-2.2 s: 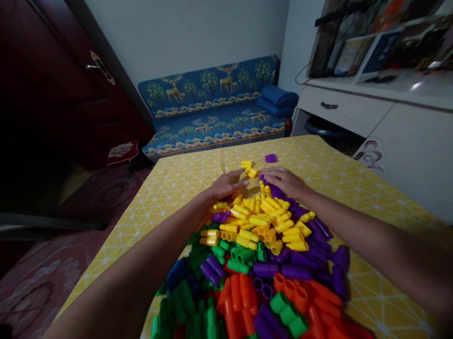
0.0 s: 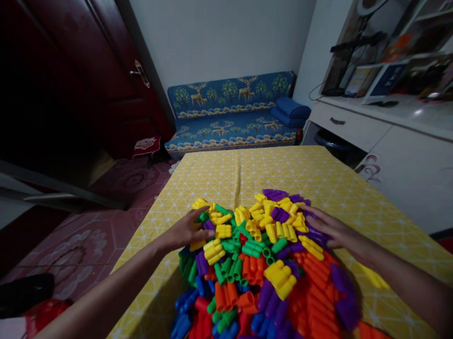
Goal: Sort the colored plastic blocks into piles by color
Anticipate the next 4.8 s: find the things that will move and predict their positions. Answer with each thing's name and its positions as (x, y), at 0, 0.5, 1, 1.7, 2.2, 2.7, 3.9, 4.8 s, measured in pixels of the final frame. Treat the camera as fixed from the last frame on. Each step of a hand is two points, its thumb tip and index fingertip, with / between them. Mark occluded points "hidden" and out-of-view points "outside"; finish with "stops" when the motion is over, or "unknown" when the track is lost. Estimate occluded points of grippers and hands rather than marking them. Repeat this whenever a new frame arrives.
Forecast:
pile of colored plastic blocks: (262, 268) (257, 268) (263, 285) (253, 278) (250, 296) (252, 276) (244, 244) (253, 267)
left hand: (213, 232)/(209, 207) (249, 233)/(245, 190) (180, 299)/(193, 236) (229, 269)/(223, 218) (208, 309)/(226, 235) outside/(200, 309) (238, 169)/(244, 177) (175, 224)/(178, 210)
right hand: (308, 213)/(300, 206) (252, 203)/(245, 198) (347, 293)/(327, 246) (272, 252)/(272, 224) (291, 279)/(277, 220) unknown

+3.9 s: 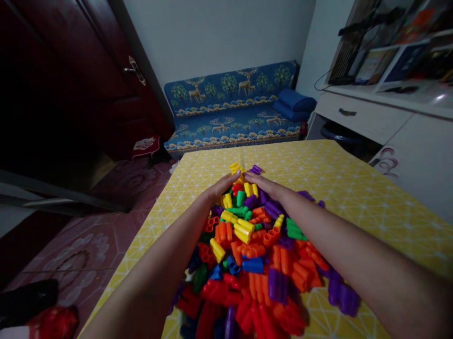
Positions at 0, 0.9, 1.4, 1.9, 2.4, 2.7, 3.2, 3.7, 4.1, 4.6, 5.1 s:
pile of colored plastic blocks: (251, 254) (264, 281) (230, 283) (206, 286) (208, 272) (202, 271) (199, 261) (200, 275) (214, 290) (206, 289) (188, 259)
left hand: (242, 170)/(248, 177) (172, 235)/(176, 216) (160, 225)/(178, 209) (149, 227)/(162, 212) (150, 225)/(164, 212) (150, 225)/(164, 211) (145, 227)/(162, 213) (145, 225)/(160, 212) (130, 234)/(151, 217) outside outside/(164, 296)

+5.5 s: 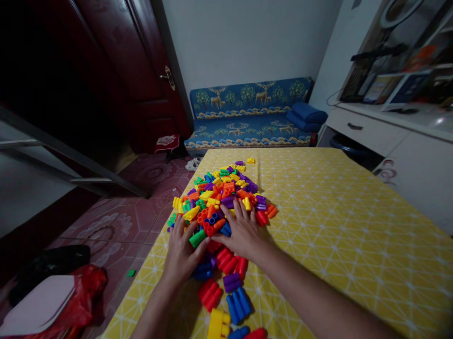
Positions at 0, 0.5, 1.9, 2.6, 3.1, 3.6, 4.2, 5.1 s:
pile of colored plastic blocks: (221, 212) (219, 223) (216, 226) stops
yellow patterned tablecloth: (283, 231) (283, 231) hidden hidden (284, 222) (284, 229) (285, 225) (280, 216)
left hand: (206, 239)/(200, 224) (170, 199)/(171, 196) (179, 197)/(183, 197) (182, 198)/(183, 197) stops
right hand: (213, 239)/(223, 206) (262, 198)/(267, 191) unknown

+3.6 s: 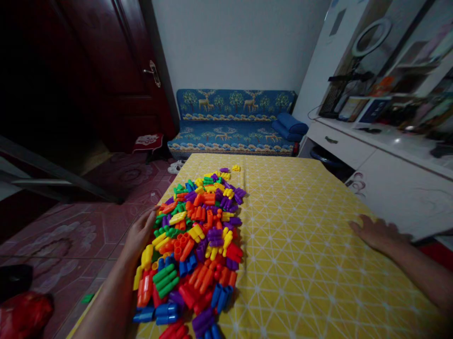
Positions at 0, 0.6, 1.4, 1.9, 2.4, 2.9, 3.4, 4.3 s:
pile of colored plastic blocks: (195, 243) (195, 243) (195, 243) (195, 243) (204, 237) (221, 243) (218, 245) (224, 236)
yellow patterned tablecloth: (268, 240) (269, 237) (264, 228) (267, 226) (269, 235) stops
right hand: (349, 216)/(356, 217) (291, 214)/(296, 204) (238, 198)/(243, 186) (248, 173)/(251, 168) (240, 190)/(236, 184) (259, 209)/(252, 201) (268, 320)/(260, 273) (264, 255)/(267, 236)

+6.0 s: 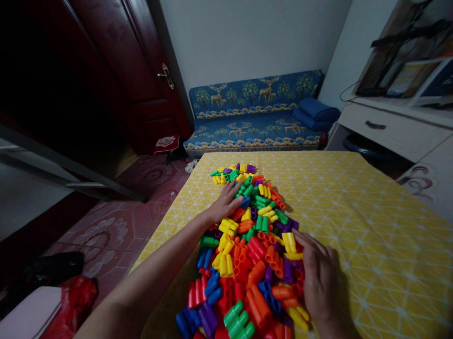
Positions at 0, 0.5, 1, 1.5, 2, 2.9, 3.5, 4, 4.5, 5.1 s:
pile of colored plastic blocks: (248, 250) (249, 242) (250, 252) (247, 262) (246, 269) (253, 247) (248, 245) (250, 250) (244, 249) (245, 245)
left hand: (245, 199)/(244, 183) (227, 164)/(226, 165) (231, 187)/(237, 183) (210, 219)/(215, 206) outside (243, 225)/(238, 202) (189, 254)/(181, 233) (196, 209)/(202, 202) (198, 210)/(205, 204) (194, 210)/(203, 205)
right hand: (309, 252)/(294, 235) (309, 252)/(294, 235) (309, 250)/(292, 235) (309, 248)/(291, 237) (312, 249)/(292, 237) (312, 249)/(291, 241) (311, 248)/(291, 240) (332, 259)/(308, 239) (290, 241)/(288, 223) (281, 195)/(277, 192)

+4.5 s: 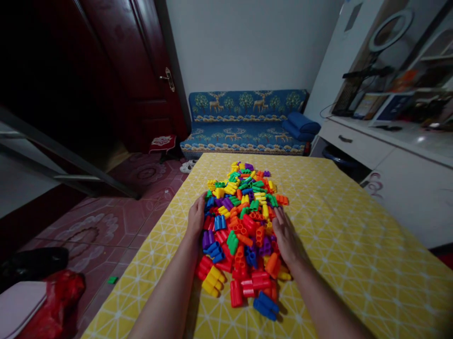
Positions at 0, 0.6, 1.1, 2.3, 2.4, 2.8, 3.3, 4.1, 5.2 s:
left hand: (203, 197)/(208, 193) (200, 196)/(206, 194) (199, 197)/(206, 194) (200, 197)/(206, 195) (200, 197)/(206, 195) (200, 197)/(207, 195) (202, 199)/(209, 196) (212, 227)/(215, 218) (236, 231)/(236, 212)
right hand: (277, 219)/(275, 208) (271, 188)/(268, 187) (239, 166)/(242, 159) (259, 164)/(256, 172) (257, 167)/(252, 176) (290, 212)/(285, 201) (248, 292)/(251, 251) (262, 254)/(259, 232) (257, 248)/(250, 235)

